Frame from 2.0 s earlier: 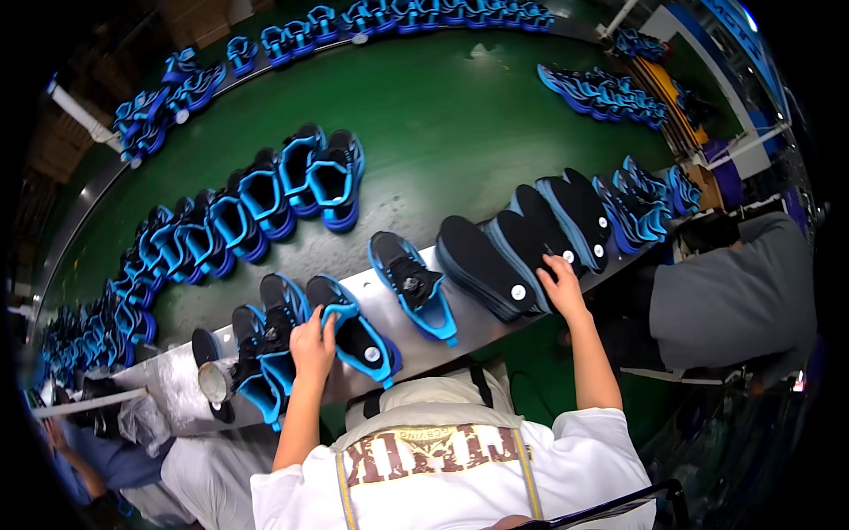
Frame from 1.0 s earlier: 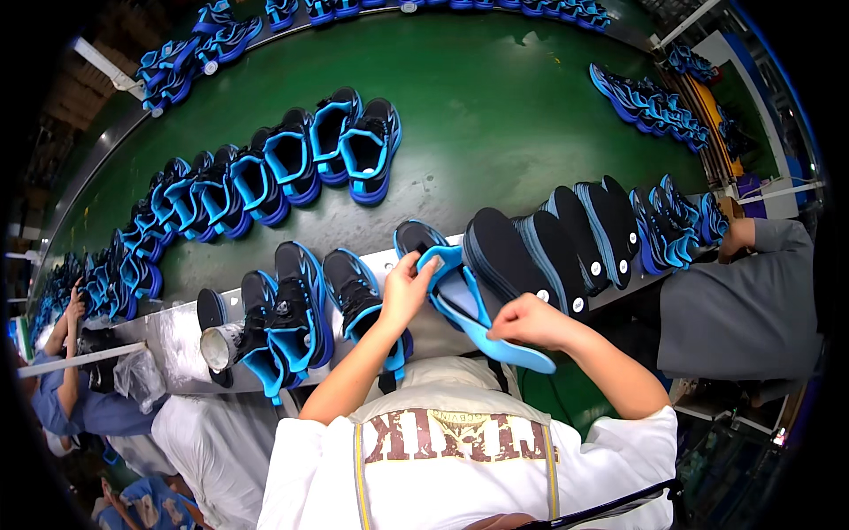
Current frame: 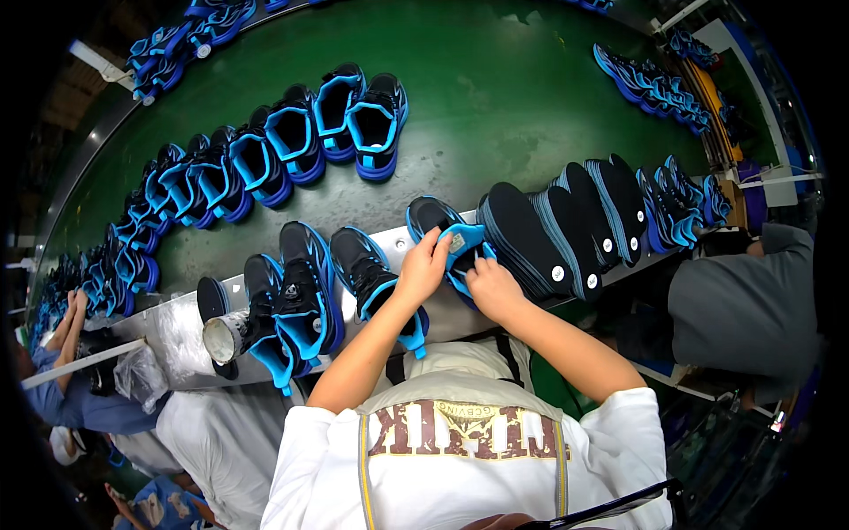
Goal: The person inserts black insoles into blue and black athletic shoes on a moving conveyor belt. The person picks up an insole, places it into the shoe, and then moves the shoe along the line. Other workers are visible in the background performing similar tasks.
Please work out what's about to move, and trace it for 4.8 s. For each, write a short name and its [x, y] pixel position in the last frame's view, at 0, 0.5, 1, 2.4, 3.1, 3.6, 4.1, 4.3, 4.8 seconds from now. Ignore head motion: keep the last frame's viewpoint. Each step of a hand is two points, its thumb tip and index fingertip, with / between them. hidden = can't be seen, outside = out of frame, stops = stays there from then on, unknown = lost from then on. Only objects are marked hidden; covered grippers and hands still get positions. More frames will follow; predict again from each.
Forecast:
black and blue sneaker: [448, 245] [448, 246] [451, 247] [451, 249] [441, 240] [435, 251] [440, 254] [440, 262] [453, 253]
left hand: [449, 237]/[445, 243] [443, 244]/[436, 238] [450, 243]/[441, 236] [459, 275]/[446, 253] [453, 252]/[445, 229] [460, 245]/[455, 234] [457, 241]/[451, 224] [442, 234]/[438, 230] [460, 271]/[459, 257]
right hand: [473, 285]/[476, 281] [471, 291]/[477, 287] [459, 275]/[440, 257] [515, 328]/[518, 323] [474, 310]/[470, 272] [464, 285]/[460, 268] [464, 281]/[462, 266] [468, 287]/[466, 272] [466, 293]/[468, 274]

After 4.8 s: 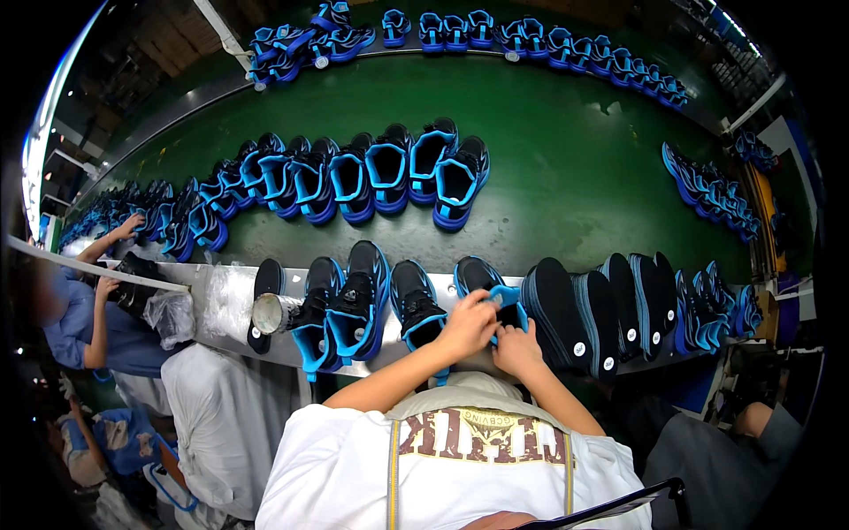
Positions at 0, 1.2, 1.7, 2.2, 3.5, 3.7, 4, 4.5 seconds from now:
black and blue sneaker: [418, 310] [423, 320] [436, 322] [466, 298] [696, 317] stops
black and blue sneaker: [491, 302] [489, 303] [495, 302] [527, 284] [707, 308] stops
left hand: [493, 324]/[496, 312] [434, 314]/[430, 306] [420, 327]/[420, 310] [284, 292]/[274, 282] [739, 318]/[768, 319] [676, 311]/[700, 298] [575, 347]/[588, 327] [569, 347]/[585, 336]
right hand: [494, 348]/[501, 332] [442, 345]/[476, 308] [462, 337]/[477, 326] [495, 311]/[504, 315] [643, 245]/[641, 242] [666, 246]/[673, 234] [688, 219]/[695, 201] [688, 215]/[696, 201]

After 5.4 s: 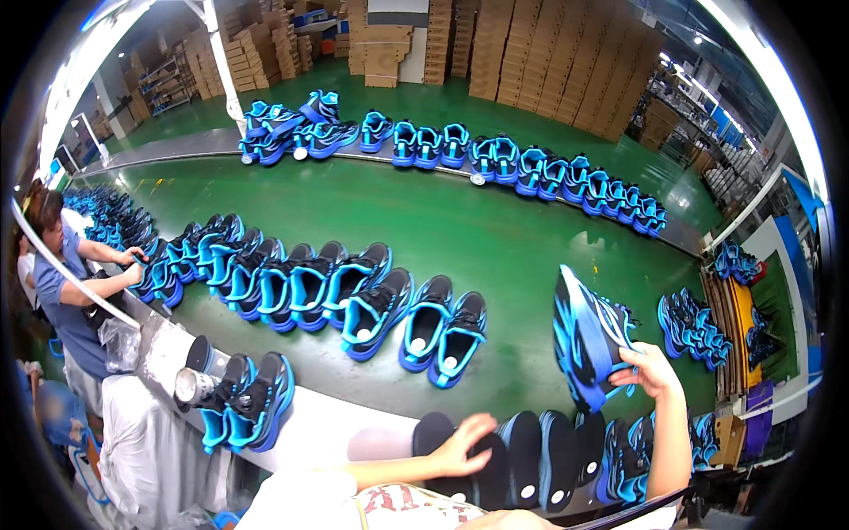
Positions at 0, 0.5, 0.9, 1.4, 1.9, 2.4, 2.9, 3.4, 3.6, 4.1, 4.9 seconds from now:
black and blue sneaker: [581, 339] [333, 421] [330, 424] [341, 430] [322, 436] [323, 432] [328, 432] [335, 431] [333, 431] [334, 431] [344, 433]
black and blue sneaker: [610, 334] [385, 430] [380, 437] stops
black insole with blue underside: [440, 453] [440, 453] [440, 453] [453, 461] [336, 457] [334, 453] [348, 448] [351, 446] [350, 447] [354, 447] hidden
left hand: [488, 455]/[494, 424] [279, 404]/[273, 390] [352, 463]/[338, 427] [334, 403]/[339, 408] [331, 441]/[319, 411] [330, 424]/[330, 416] [334, 432]/[333, 417] [336, 432]/[335, 418] [334, 433]/[334, 418] [333, 433]/[333, 417] [343, 447]/[337, 426]
right hand: [623, 350]/[617, 354] [352, 472]/[369, 464] [389, 491]/[401, 478] [440, 484]/[463, 477] [342, 486]/[346, 484] [327, 467]/[335, 462] [345, 463]/[346, 461] [343, 462]/[346, 461] [343, 463]/[347, 462] [346, 462]/[352, 463] [342, 446]/[341, 433]

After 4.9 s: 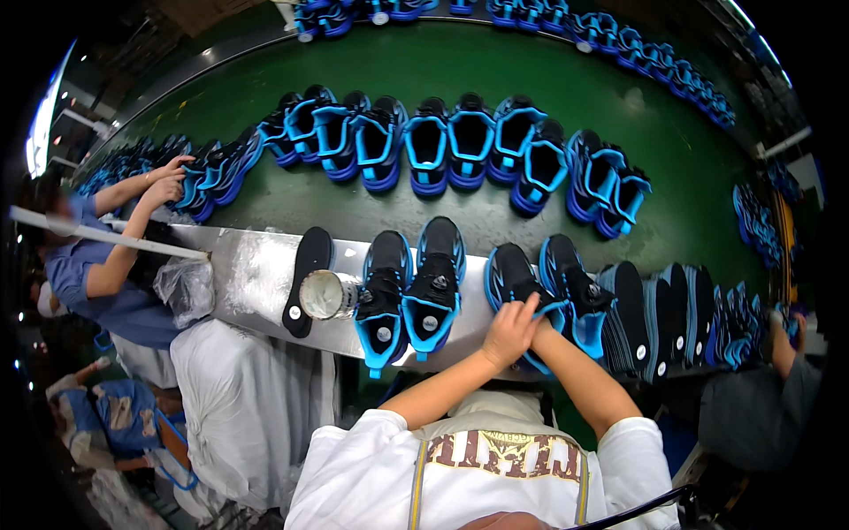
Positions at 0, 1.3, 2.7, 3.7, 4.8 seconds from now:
black and blue sneaker: [574, 293] [574, 293] [573, 287] [573, 288] [593, 299]
black insole with blue underside: [631, 315] [631, 315] [615, 374] [573, 308] [653, 313]
black insole with blue underside: [703, 311] [703, 311] [703, 311] [703, 311] [710, 290]
left hand: [531, 312]/[529, 288] [520, 320]/[520, 295] [581, 294]/[583, 266] [574, 281]/[584, 262] [572, 288]/[576, 271]
right hand: [505, 317]/[500, 303] [541, 386]/[546, 375] [624, 379]/[622, 377] [584, 324]/[586, 328] [698, 313]/[703, 311]

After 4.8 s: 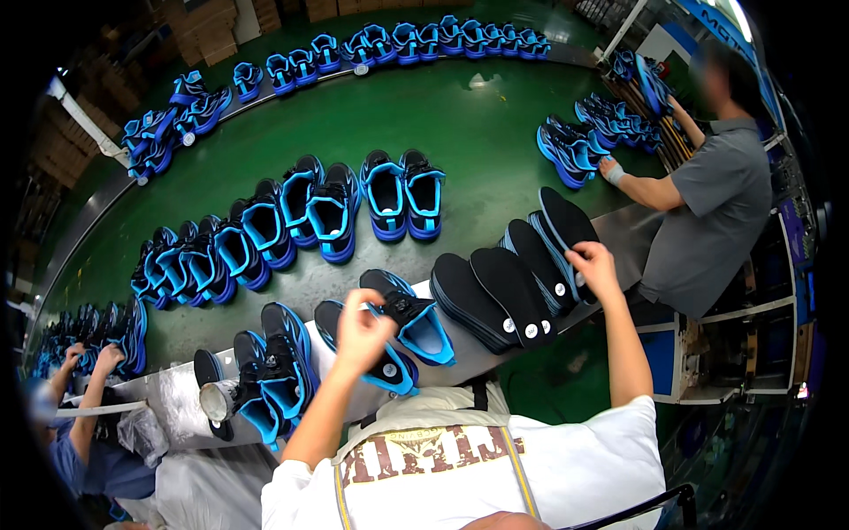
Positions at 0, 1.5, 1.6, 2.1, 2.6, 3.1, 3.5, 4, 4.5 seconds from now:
black insole with blue underside: [569, 229] [413, 327] [413, 327] [425, 324] [428, 332] [433, 341] stops
left hand: [383, 318]/[377, 303] [403, 300]/[397, 300] [401, 300]/[395, 300] [407, 301]/[397, 299] [414, 303]/[404, 295] [427, 354]/[424, 346] [411, 347]/[405, 344] stops
right hand: [567, 258]/[574, 253] [420, 335]/[423, 331] [421, 335]/[424, 331] [440, 344]/[438, 335] [427, 339]/[418, 331] [450, 364]/[455, 349] stops

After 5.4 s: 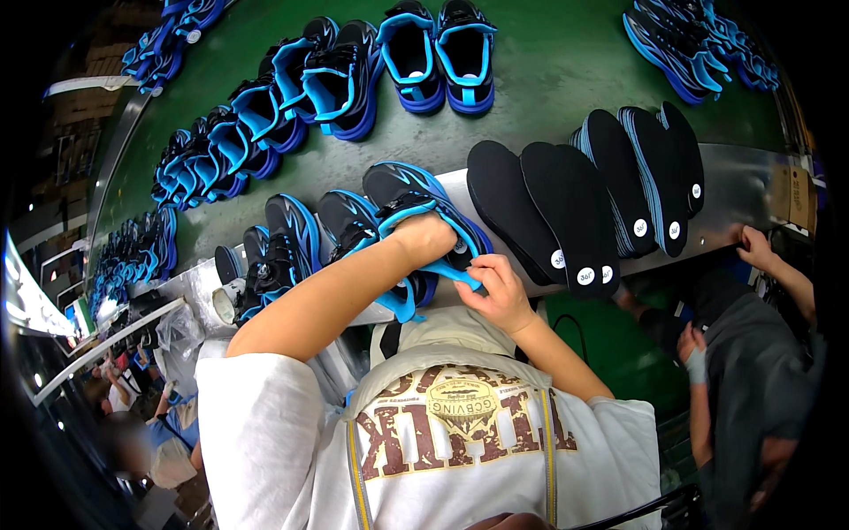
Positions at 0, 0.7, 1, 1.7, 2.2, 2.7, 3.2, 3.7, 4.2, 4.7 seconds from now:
black and blue sneaker: [361, 238] [361, 238] [361, 238] [361, 238] [361, 238] [354, 247] [360, 265] [745, 145] [713, 181] [705, 172]
black and blue sneaker: [424, 223] [424, 219] [426, 213] [434, 208] [430, 215] [416, 211] [398, 229] [785, 119] [739, 192] [744, 210]
left hand: [433, 244]/[430, 242] [465, 273]/[463, 273] [441, 258]/[449, 234] [453, 243]/[442, 208] [429, 217]/[416, 189] [343, 250]/[342, 208] [227, 283]/[225, 282] [220, 279]/[221, 270] [216, 282]/[212, 275] [244, 276]/[242, 271]
right hand: [460, 285]/[473, 272] [466, 284]/[476, 274] [478, 280]/[475, 269] [402, 209]/[395, 190] [457, 289]/[483, 266] [393, 273]/[412, 243] [389, 272]/[401, 262] [790, 188]/[794, 170] [733, 211]/[734, 206] [709, 84]/[716, 65]

